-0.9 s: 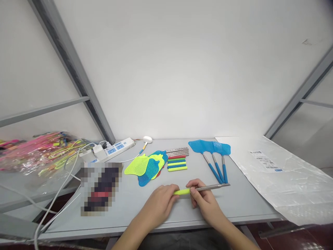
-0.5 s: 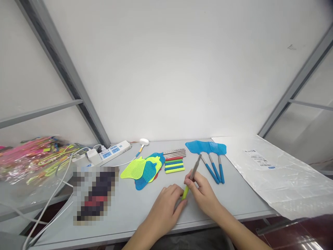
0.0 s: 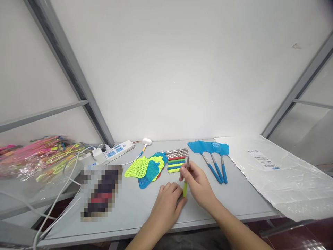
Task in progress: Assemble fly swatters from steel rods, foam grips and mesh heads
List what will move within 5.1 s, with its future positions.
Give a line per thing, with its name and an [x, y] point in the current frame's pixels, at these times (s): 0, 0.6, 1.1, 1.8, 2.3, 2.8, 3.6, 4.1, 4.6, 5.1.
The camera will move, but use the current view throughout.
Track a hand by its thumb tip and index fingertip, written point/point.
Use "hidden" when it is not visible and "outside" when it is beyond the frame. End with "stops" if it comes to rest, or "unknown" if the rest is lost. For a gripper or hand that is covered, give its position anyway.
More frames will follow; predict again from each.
telescopic steel rod with yellow foam grip: [186, 178] [185, 183] [183, 179] [181, 184] [126, 177] [127, 165] [129, 145] [183, 152] [190, 166] [191, 168]
neon yellow mesh swatter head: [137, 168] [137, 168] [137, 168] [137, 168] [137, 168] [136, 168] [148, 161] [206, 132] [208, 140] [207, 141]
left hand: [185, 198]/[185, 199] [185, 198]/[186, 198] [184, 196]/[188, 191] [183, 198]/[186, 185] [135, 174]/[138, 177] unknown
right hand: [182, 168]/[182, 174] [181, 160]/[185, 175] [177, 167]/[183, 180] [180, 166]/[183, 182] [143, 176]/[140, 167] [135, 190]/[135, 175] [156, 163]/[150, 162] [209, 128]/[207, 129] [214, 132]/[213, 133] [212, 133]/[212, 135]

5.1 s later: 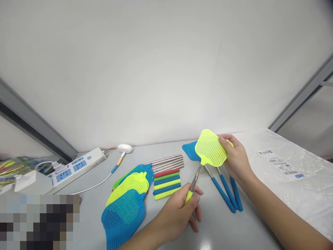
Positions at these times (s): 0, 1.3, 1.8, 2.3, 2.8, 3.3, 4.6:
telescopic steel rod with yellow foam grip: [190, 194] [187, 192] [185, 195] [186, 196] [186, 195] [180, 189] [197, 177]
neon yellow mesh swatter head: [212, 148] [208, 148] [205, 151] [205, 151] [207, 150] [211, 148] [219, 141]
left hand: [198, 195]/[202, 196] [194, 190]/[200, 200] [193, 192]/[193, 206] [194, 193]/[193, 206] [194, 192]/[195, 204] [198, 184]/[192, 199] [216, 176]/[207, 184]
right hand: [221, 138]/[219, 138] [205, 148]/[203, 155] [201, 154]/[201, 161] [200, 156]/[201, 162] [197, 161]/[201, 170] [202, 156]/[205, 167] [210, 150]/[214, 162]

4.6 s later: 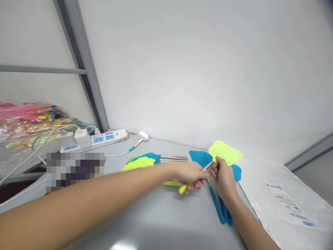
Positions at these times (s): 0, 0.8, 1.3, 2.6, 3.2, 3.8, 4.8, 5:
telescopic steel rod with yellow foam grip: [198, 175] [193, 195] [192, 193] [176, 190] [180, 185] [183, 182] [191, 178] [192, 174]
neon yellow mesh swatter head: [225, 153] [209, 155] [209, 155] [214, 153] [229, 147] [228, 145] [247, 140] [254, 142]
left hand: [215, 178]/[205, 182] [200, 191]/[200, 203] [197, 189]/[200, 202] [192, 172]/[190, 185] [192, 173]/[190, 186] [192, 172]/[193, 187] [196, 175]/[191, 187] [194, 174]/[186, 186]
right hand: [215, 157]/[216, 169] [202, 162]/[199, 173] [202, 162]/[198, 173] [201, 161]/[196, 169] [207, 158]/[203, 165] [195, 166]/[190, 175] [218, 155]/[211, 164] [224, 152]/[216, 161]

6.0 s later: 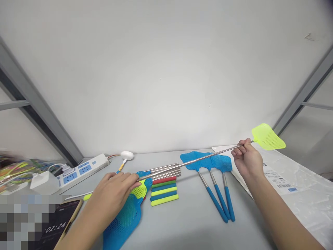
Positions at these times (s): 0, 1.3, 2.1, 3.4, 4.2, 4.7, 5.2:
telescopic steel rod with yellow foam grip: [169, 169] [188, 176] [166, 181] [142, 177] [144, 181] [127, 180] [127, 183]
neon yellow mesh swatter head: [267, 137] hidden [281, 164] [253, 150] [239, 161] [221, 164] [230, 165]
left hand: [139, 183]/[133, 189] [120, 178]/[117, 192] [134, 181]/[131, 193] [112, 176]/[108, 192] [123, 175]/[120, 191] [104, 173]/[103, 188] [122, 176]/[119, 191]
right hand: [246, 136]/[243, 143] [199, 167]/[209, 189] [192, 170]/[198, 186] [226, 146]/[231, 158] [211, 158]/[196, 163] [205, 160]/[193, 161] [208, 161]/[196, 163]

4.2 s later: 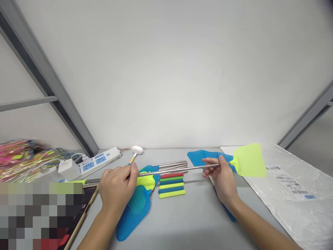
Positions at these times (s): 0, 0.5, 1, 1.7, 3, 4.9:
telescopic steel rod with yellow foam grip: [153, 174] [139, 171] [138, 174] [136, 170] [133, 178] [163, 152]
neon yellow mesh swatter head: [250, 160] [231, 162] [240, 164] [240, 167] [221, 167] [227, 170]
left hand: [135, 167]/[132, 181] [119, 163]/[117, 177] [134, 167]/[131, 180] [137, 163]/[134, 174] [147, 169]/[144, 183] unknown
right hand: [220, 156]/[204, 160] [214, 157]/[201, 158] [217, 159]/[204, 161] [215, 160]/[205, 162] [209, 166]/[195, 169] [215, 162]/[207, 166]

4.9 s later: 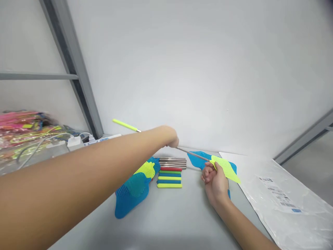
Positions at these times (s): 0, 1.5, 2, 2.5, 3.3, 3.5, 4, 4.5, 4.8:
telescopic steel rod with yellow foam grip: [166, 143] [188, 167] [183, 176] [187, 165] [177, 165] [180, 173] [183, 181] [185, 183] [180, 176]
neon yellow mesh swatter head: [225, 169] [258, 157] [248, 159] [250, 158] [243, 159] [232, 160] [225, 165] [222, 153] [212, 146]
right hand: [215, 160]/[206, 163] [238, 152]/[240, 162] [233, 153]/[235, 162] [234, 154]/[235, 161] [223, 155]/[223, 163] [213, 157]/[212, 167] [201, 164]/[190, 175] [204, 159]/[192, 161] [218, 151]/[210, 155]

